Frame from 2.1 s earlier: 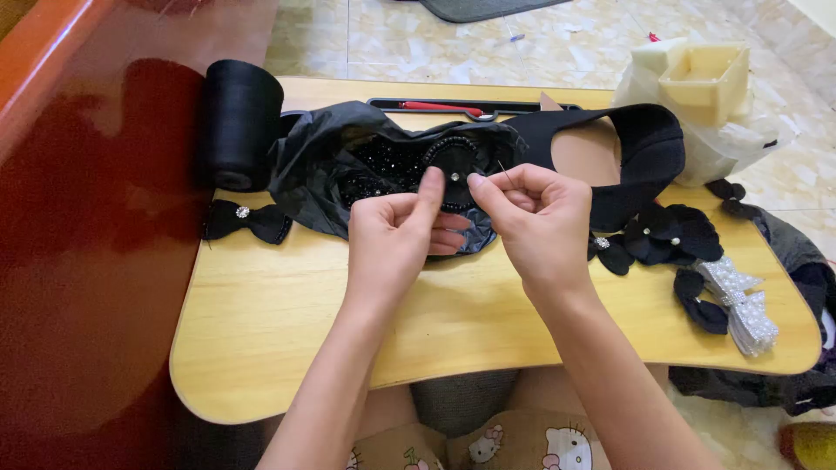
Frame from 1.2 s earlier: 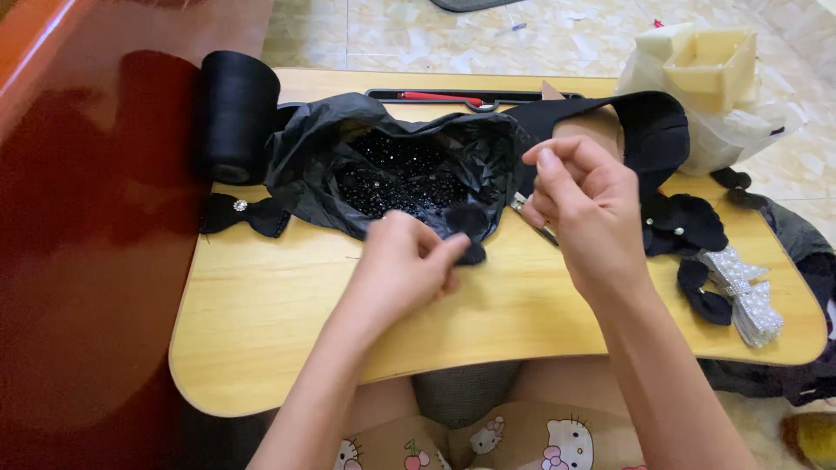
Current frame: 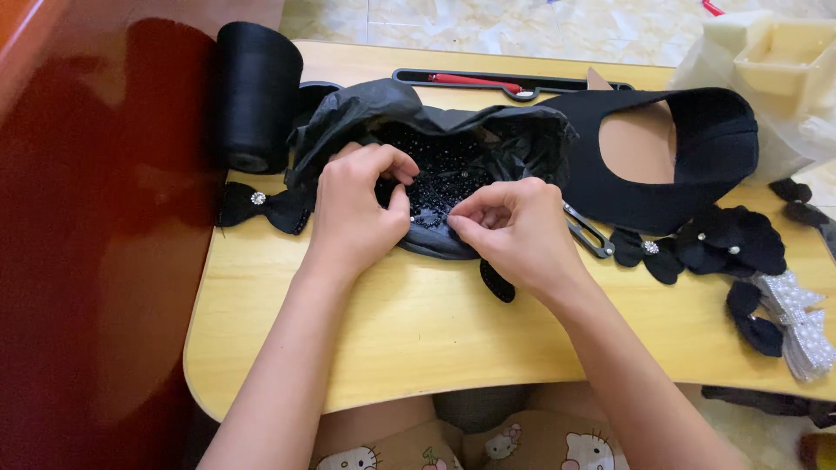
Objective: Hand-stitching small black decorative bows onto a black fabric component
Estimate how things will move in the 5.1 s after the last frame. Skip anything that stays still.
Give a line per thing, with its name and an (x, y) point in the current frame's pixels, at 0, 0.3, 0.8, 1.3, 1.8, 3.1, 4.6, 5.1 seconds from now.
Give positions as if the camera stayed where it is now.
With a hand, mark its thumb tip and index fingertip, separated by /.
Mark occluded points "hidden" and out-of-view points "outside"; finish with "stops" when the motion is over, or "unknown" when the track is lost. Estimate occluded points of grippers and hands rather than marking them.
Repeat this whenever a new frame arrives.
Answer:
sewing needle with thread: (443, 218) (443, 219) (440, 208) (434, 229) (431, 225) (453, 224) (472, 190) (454, 206)
left hand: (402, 190)/(415, 177) (401, 191)/(416, 177) (395, 201)/(417, 178) (394, 206)/(417, 181) (394, 205)/(415, 182) (417, 199)/(415, 198) (447, 217)/(448, 204) (416, 176)/(411, 181)
right hand: (456, 226)/(452, 214) (458, 227)/(451, 217) (458, 215)/(442, 204) (451, 238)/(441, 231) (447, 230)/(427, 216) (472, 230)/(465, 225) (485, 200)/(477, 192) (473, 216)/(465, 208)

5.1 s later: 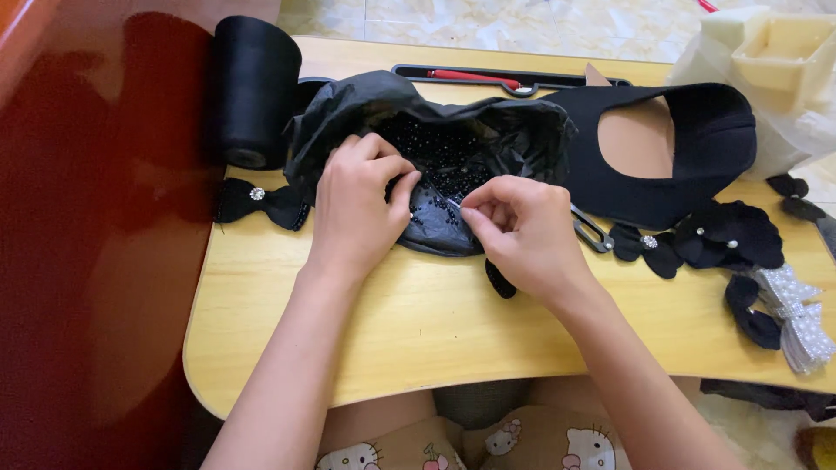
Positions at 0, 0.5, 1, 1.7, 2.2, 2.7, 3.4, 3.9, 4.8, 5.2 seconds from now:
sewing needle with thread: (453, 204) (449, 209) (443, 208) (447, 202) (447, 205) (452, 162) (476, 175) (472, 180) (465, 206) (462, 206)
left hand: (415, 174)/(411, 179) (412, 168)/(411, 175) (414, 169)/(411, 176) (414, 168)/(411, 176) (415, 169)/(412, 176) (419, 166)/(418, 174) (469, 174)/(475, 166) (468, 173)/(468, 169) (448, 206)/(450, 201) (428, 203)/(428, 202)
right hand: (473, 214)/(465, 206) (467, 219)/(457, 212) (458, 213)/(441, 193) (467, 216)/(459, 209) (462, 218)/(453, 207) (466, 179)/(462, 167) (478, 176)/(467, 178) (471, 183)/(456, 177) (481, 214)/(472, 210) (479, 216)/(471, 212)

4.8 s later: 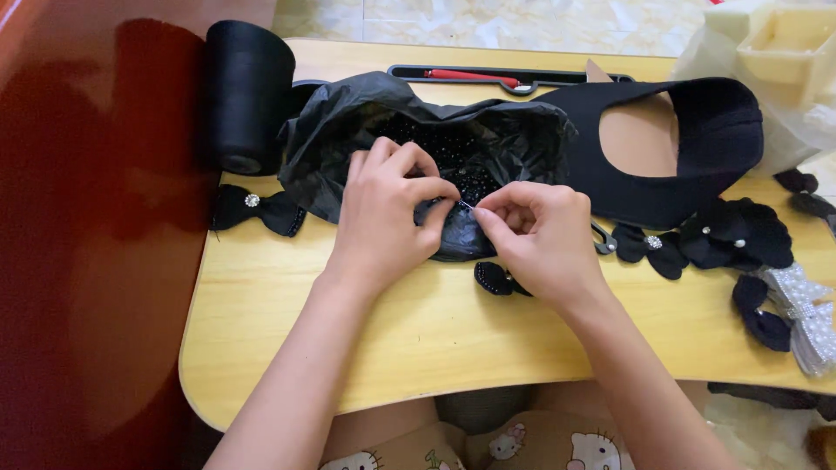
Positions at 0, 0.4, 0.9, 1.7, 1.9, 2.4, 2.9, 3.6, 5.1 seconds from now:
black bow with beaded edge: (503, 278) (503, 278) (503, 278) (503, 278) (503, 278) (503, 278) (503, 278) (503, 278) (478, 209)
sewing needle with thread: (466, 205) (463, 206) (461, 206) (456, 204) (454, 203) (479, 169) (543, 141) (536, 132) (524, 217)
left hand: (449, 205)/(451, 201) (428, 203)/(429, 202) (428, 202)/(429, 201) (429, 202)/(430, 201) (428, 201)/(431, 200) (429, 198)/(431, 197) (473, 161)/(480, 161) (538, 152)/(541, 152) (510, 200)/(514, 196)
right hand: (483, 214)/(473, 209) (480, 215)/(472, 211) (475, 212)/(464, 195) (470, 212)/(464, 206) (468, 214)/(463, 206) (481, 183)/(475, 157) (553, 147)/(534, 125) (549, 153)/(540, 145) (530, 221)/(532, 232)

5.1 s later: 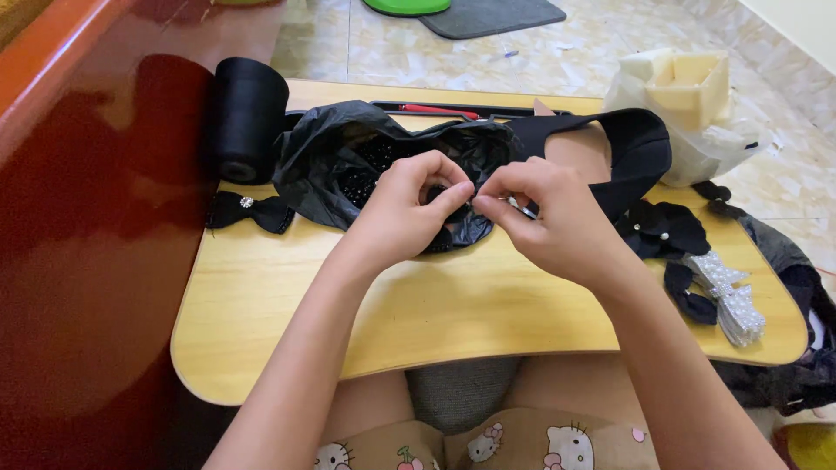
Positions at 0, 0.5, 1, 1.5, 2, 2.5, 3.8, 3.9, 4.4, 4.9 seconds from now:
black bow with beaded edge: (438, 196) (432, 191) (448, 171) (464, 178) (457, 187) (468, 192) (453, 187) (432, 184) (396, 178) (394, 172)
sewing needle with thread: (474, 198) (472, 202) (465, 205) (476, 192) (484, 203) (476, 210) (482, 189) (486, 191) (531, 155) (425, 191)
left hand: (465, 190)/(467, 187) (448, 200)/(431, 176) (442, 178)/(414, 151) (455, 190)/(463, 188) (438, 194)/(446, 220) (449, 202)/(466, 207) (454, 210)/(458, 216) (434, 207)/(437, 211) (400, 198)/(407, 205) (411, 184)/(415, 192)
right hand: (479, 202)/(481, 211) (479, 198)/(471, 209) (467, 208)/(460, 218) (475, 198)/(468, 204) (488, 212)/(482, 214) (480, 217)/(484, 212) (487, 198)/(483, 192) (494, 199)/(488, 194) (518, 152)/(510, 162) (421, 205)/(419, 221)

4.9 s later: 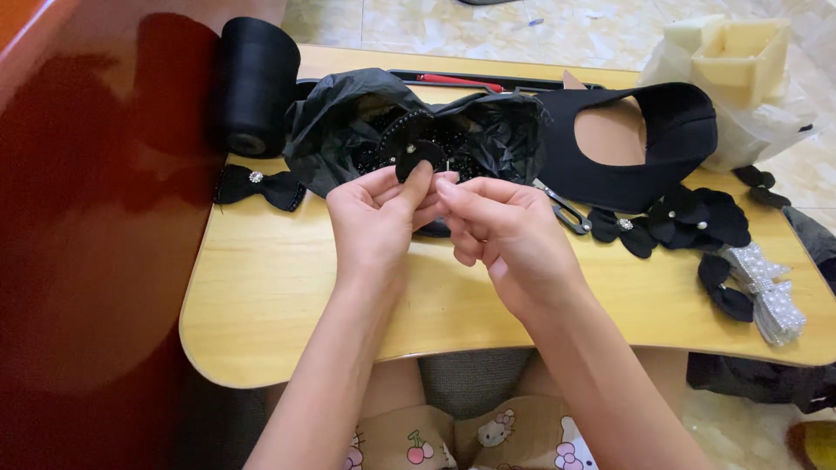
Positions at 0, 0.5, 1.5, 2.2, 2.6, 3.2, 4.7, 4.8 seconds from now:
black bow with beaded edge: (411, 148) (419, 151) (429, 155) (438, 152) (439, 153) (437, 152) (440, 165) (434, 162)
sewing needle with thread: (447, 168) (442, 180) (447, 186) (450, 182) (452, 179) (453, 180) (573, 131) (591, 129)
left hand: (430, 161)/(434, 169) (446, 163)/(446, 168) (452, 169)/(452, 170) (451, 173)/(451, 172) (455, 171)/(457, 171) (448, 173)/(450, 176) (464, 186)/(472, 195) (455, 182)/(464, 192)
right hand: (441, 184)/(439, 202) (444, 179)/(444, 200) (454, 185)/(450, 202) (450, 184)/(449, 191) (450, 182)/(456, 191) (447, 183)/(442, 198) (580, 126)/(567, 128) (597, 125)/(582, 125)

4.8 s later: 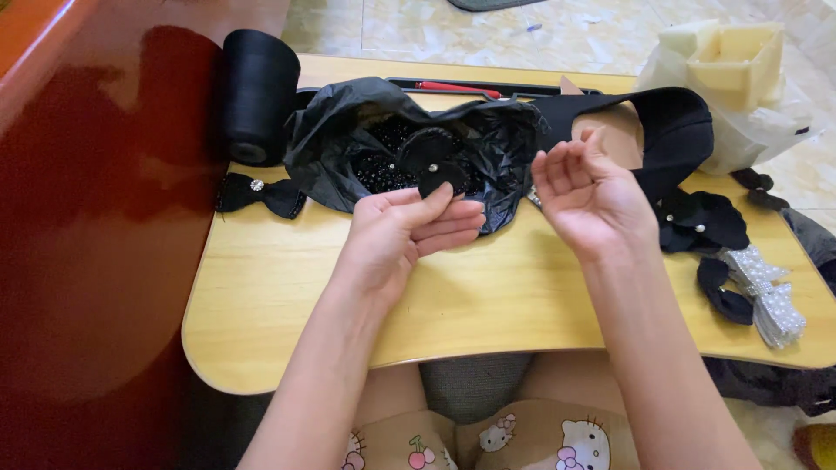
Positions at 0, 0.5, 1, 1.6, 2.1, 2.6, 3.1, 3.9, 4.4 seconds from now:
black bow with beaded edge: (434, 167) (445, 159) (479, 167) (461, 181) (457, 180) (469, 184) (477, 185) stops
sewing needle with thread: (589, 133) (544, 133) (515, 163) (527, 164) (497, 185) (510, 189) (517, 191) stops
left hand: (455, 187)/(463, 196) (451, 178)/(464, 183) (486, 195)/(491, 194) (482, 180)/(483, 187) (486, 173)/(486, 182) (503, 179)/(501, 186) (505, 182)/(506, 188) (501, 185)/(504, 191) (508, 187)/(507, 197)
right hand: (595, 129)/(580, 129) (556, 129)/(541, 138) (496, 172)/(494, 174) (536, 163)/(525, 160) (503, 185)/(502, 176) (504, 192)/(513, 182) (513, 193)/(519, 185) (507, 196)/(515, 186) (510, 200)/(517, 193)

